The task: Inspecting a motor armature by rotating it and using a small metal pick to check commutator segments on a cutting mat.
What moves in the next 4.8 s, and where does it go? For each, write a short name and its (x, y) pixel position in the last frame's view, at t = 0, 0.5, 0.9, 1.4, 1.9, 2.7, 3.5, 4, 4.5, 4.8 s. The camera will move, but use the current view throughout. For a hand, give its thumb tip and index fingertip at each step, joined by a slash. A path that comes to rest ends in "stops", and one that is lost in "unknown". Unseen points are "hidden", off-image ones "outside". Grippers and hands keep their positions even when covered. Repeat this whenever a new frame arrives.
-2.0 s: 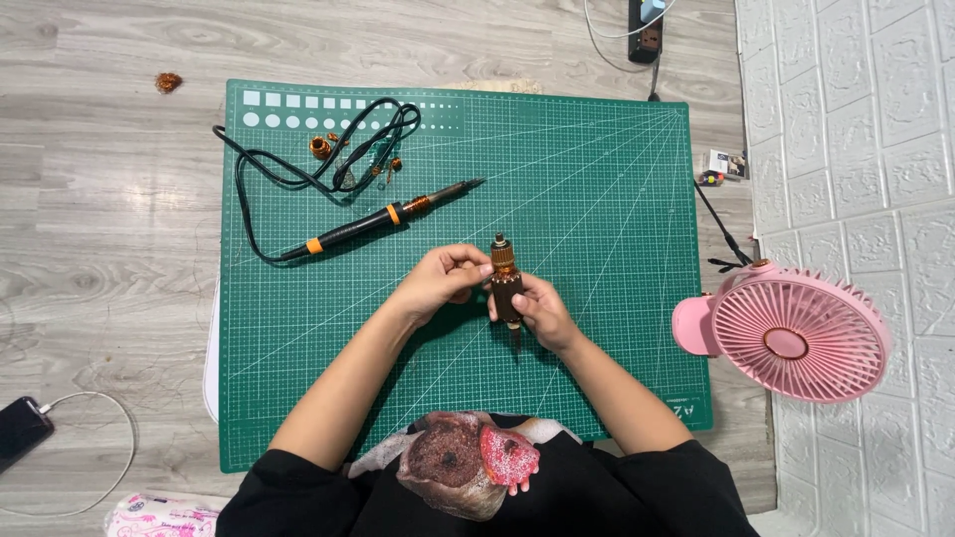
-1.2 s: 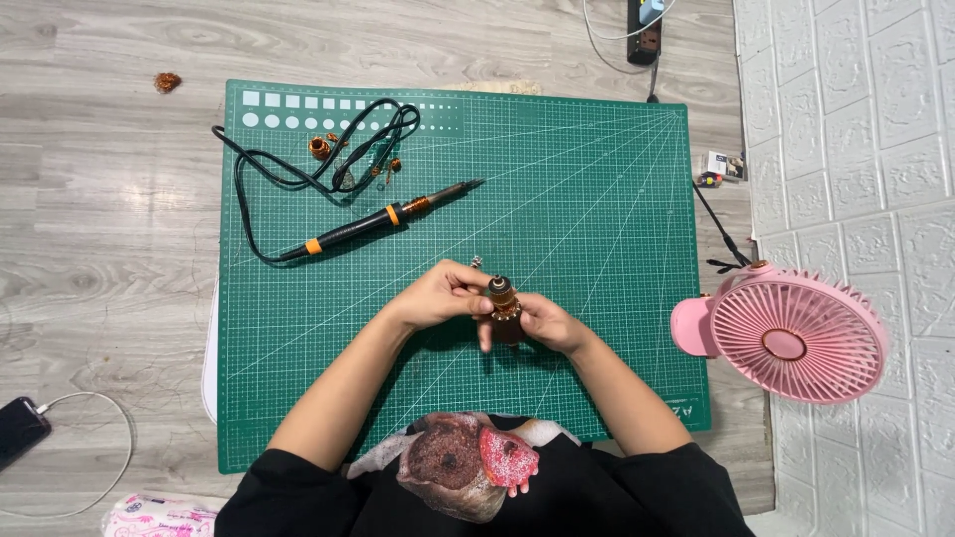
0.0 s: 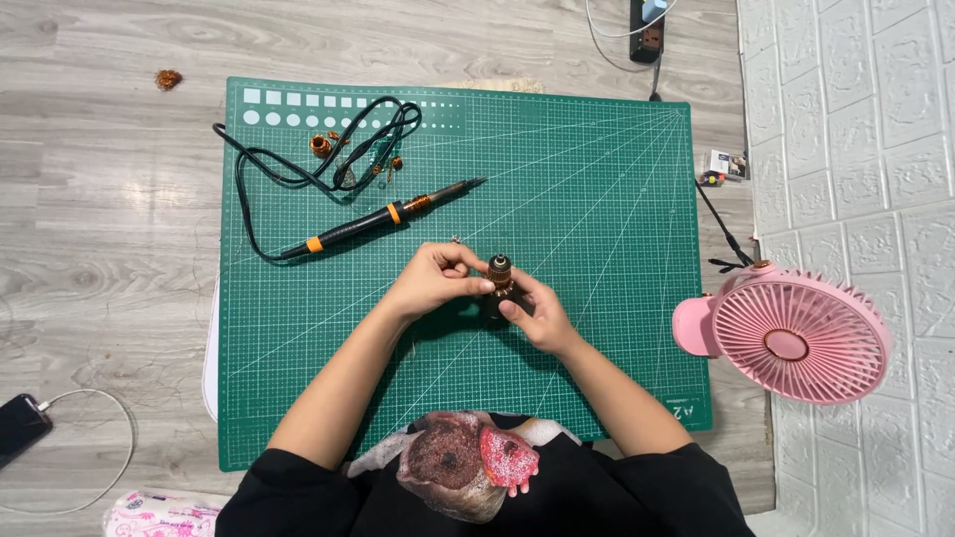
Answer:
right hand: (500, 304)/(491, 276) (490, 316)/(483, 276) (488, 318)/(497, 275) (486, 321)/(493, 285) (487, 316)/(486, 285) (487, 318)/(481, 286) (487, 319)/(484, 289) (496, 311)/(483, 282) (495, 307)/(483, 287) (482, 312)/(487, 276)

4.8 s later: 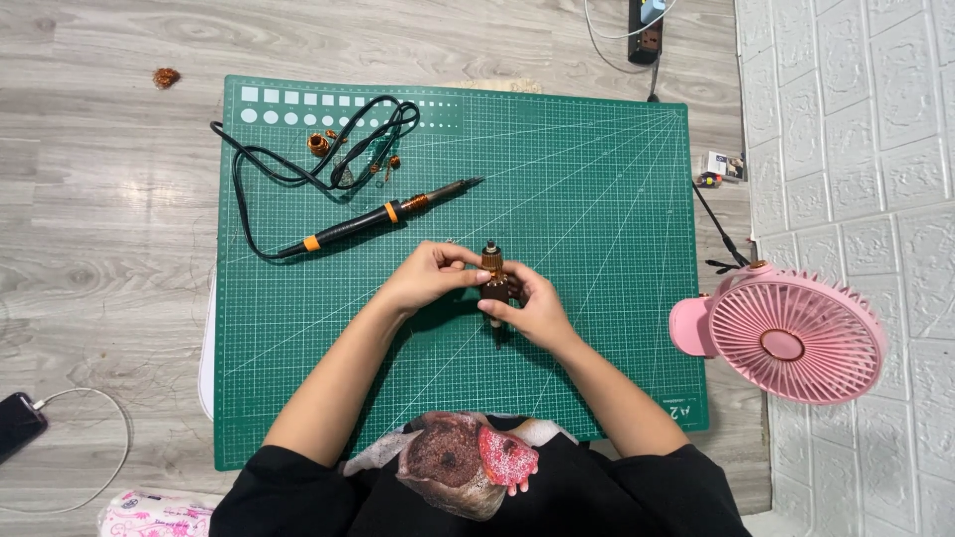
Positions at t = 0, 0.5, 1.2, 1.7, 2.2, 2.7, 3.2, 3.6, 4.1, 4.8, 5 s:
motor armature with copper commutator: (495, 292) (500, 294) (500, 296) (499, 299) (496, 305) (492, 311) (488, 300) (494, 293) (502, 303) (506, 330) (505, 339)
left hand: (483, 283)/(488, 270) (483, 271)/(490, 262) (487, 276)/(490, 269) (494, 280)/(495, 268) (495, 295)/(496, 280) (493, 306)/(500, 282) (482, 292)/(487, 273) (486, 280)/(487, 264) (488, 278)/(491, 270) (495, 305)/(500, 299) (494, 318)/(500, 308)
right hand: (480, 310)/(486, 274) (492, 291)/(492, 266) (496, 292)/(487, 269) (506, 292)/(488, 269) (505, 300)/(481, 277) (505, 302)/(474, 286) (502, 294)/(478, 274) (482, 310)/(485, 278) (507, 299)/(491, 290) (511, 339)/(484, 316) (509, 351)/(478, 326)

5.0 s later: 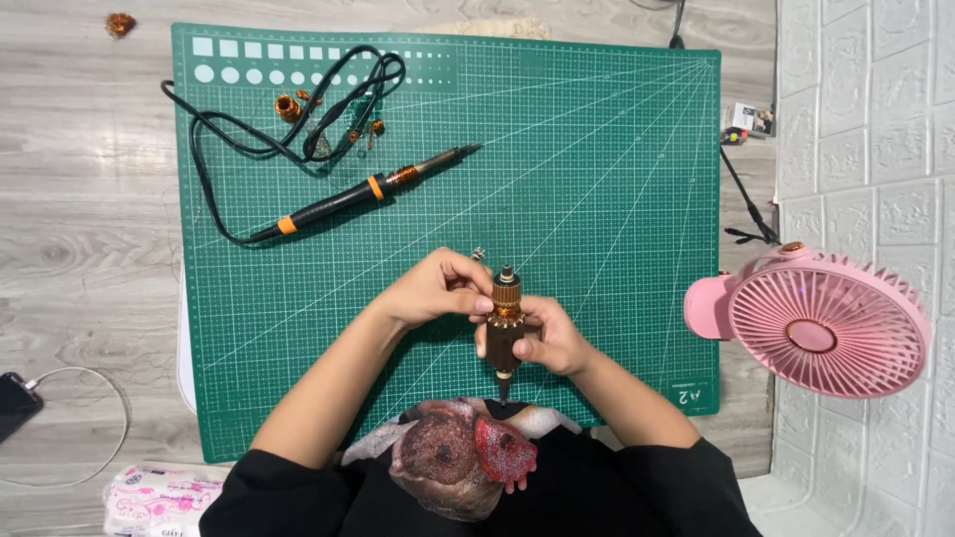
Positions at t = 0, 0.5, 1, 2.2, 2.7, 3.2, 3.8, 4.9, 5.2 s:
motor armature with copper commutator: (504, 334) (514, 336) (533, 328) (518, 343) (512, 328) (507, 342) (501, 322) (504, 285) (506, 290)
left hand: (492, 309)/(500, 297) (499, 309)/(505, 303) (511, 308)/(514, 302) (504, 322)/(521, 305) (495, 327)/(509, 307) (488, 342)/(514, 331) (485, 324)/(509, 303) (489, 256)/(497, 248) (491, 262)/(500, 255)
right hand: (509, 353)/(475, 319) (541, 336)/(477, 326) (566, 310)/(500, 333) (552, 339)/(479, 341) (539, 326)/(475, 326) (520, 364)/(493, 348) (514, 331)/(504, 319) (508, 291)/(497, 255) (517, 291)/(493, 262)

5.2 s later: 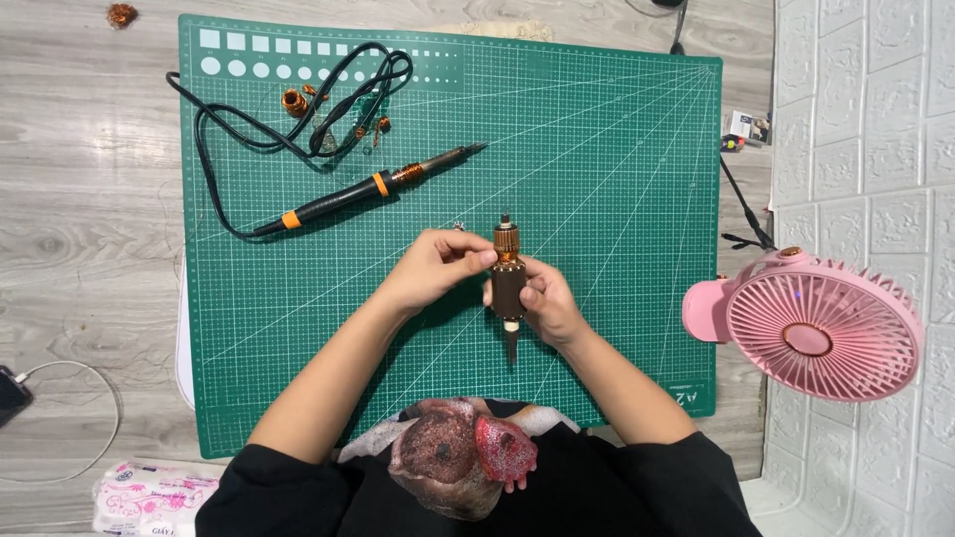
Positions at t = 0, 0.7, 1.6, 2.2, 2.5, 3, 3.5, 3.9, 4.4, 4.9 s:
motor armature with copper commutator: (509, 286) (507, 294) (504, 268) (507, 266) (515, 262) (537, 257) (572, 241) (583, 235) (613, 218) (621, 216)
left hand: (496, 259)/(504, 252) (498, 266)/(510, 256) (494, 261)/(498, 242) (490, 253)/(499, 241) (492, 256)/(504, 240) (492, 251)/(520, 237) (498, 268)/(518, 243) (499, 257)/(504, 238) (527, 292)/(497, 309) (475, 262)/(455, 289)
right hand: (520, 288)/(497, 260) (527, 283)/(489, 278) (481, 286)/(516, 245) (498, 280)/(512, 252) (511, 273)/(521, 243) (546, 259)/(549, 230) (586, 231)/(587, 206) (597, 223)/(600, 201) (628, 209)/(629, 192) (646, 205)/(629, 198)

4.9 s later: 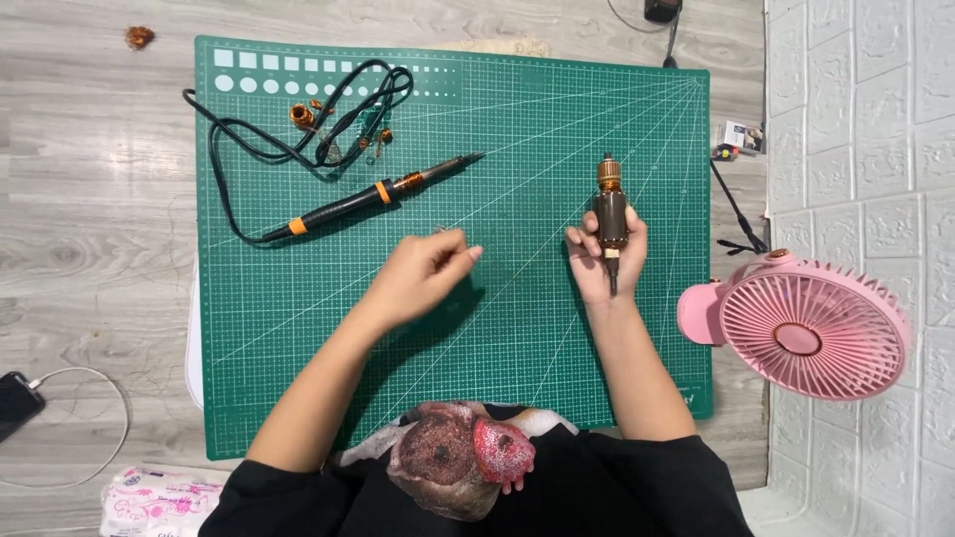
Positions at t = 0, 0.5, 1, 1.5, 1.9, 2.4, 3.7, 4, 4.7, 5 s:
motor armature with copper commutator: (610, 218) (598, 229) (590, 234) (572, 249) (564, 245) (536, 258) (518, 246) (529, 240) (535, 243) (536, 245)
left hand: (471, 257)/(451, 282) (451, 308)/(428, 331) (446, 322)/(430, 347) (398, 314)/(384, 343) (386, 321)/(374, 348) (211, 392)/(196, 406) unknown
right hand: (634, 206)/(618, 201) (623, 215)/(611, 214) (614, 219)/(596, 228) (597, 232)/(577, 239) (586, 235)/(570, 225) (552, 246)/(532, 225) (540, 226)/(520, 245) (546, 227)/(521, 223) (549, 230)/(523, 219) (555, 225)/(529, 232)

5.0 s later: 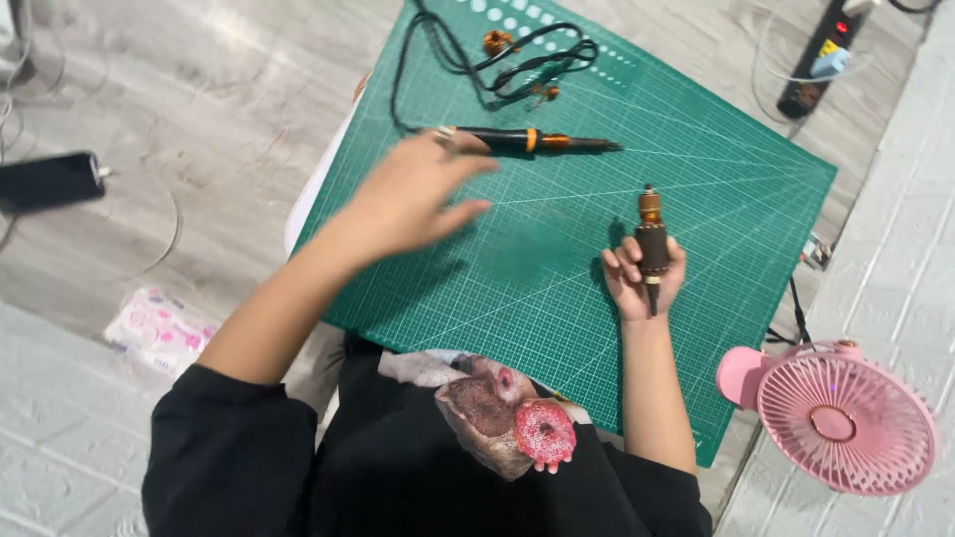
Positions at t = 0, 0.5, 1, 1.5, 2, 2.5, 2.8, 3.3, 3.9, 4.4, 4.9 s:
motor armature with copper commutator: (651, 248) (649, 252) (649, 247) (628, 246) (628, 239) (629, 239) (623, 239) (632, 242) (648, 242) (648, 241) (659, 236)
left hand: (482, 202)/(488, 166) (645, 202)/(649, 182) (654, 219)/(655, 206) (634, 221)/(635, 212) (635, 224)/(637, 213) (631, 227)/(633, 216) (626, 230)/(617, 218) (644, 214)/(652, 201) (636, 188)/(648, 190) (658, 222)/(682, 160) (642, 381)/(682, 319)
right hand: (679, 238)/(652, 233) (669, 245)/(663, 222) (663, 243)/(659, 218) (645, 244)/(640, 223) (618, 247)/(636, 224) (625, 241)/(632, 231) (617, 244)/(622, 228) (615, 248)/(635, 223) (650, 243)/(666, 220) (654, 243)/(664, 221) (663, 243)/(674, 220)

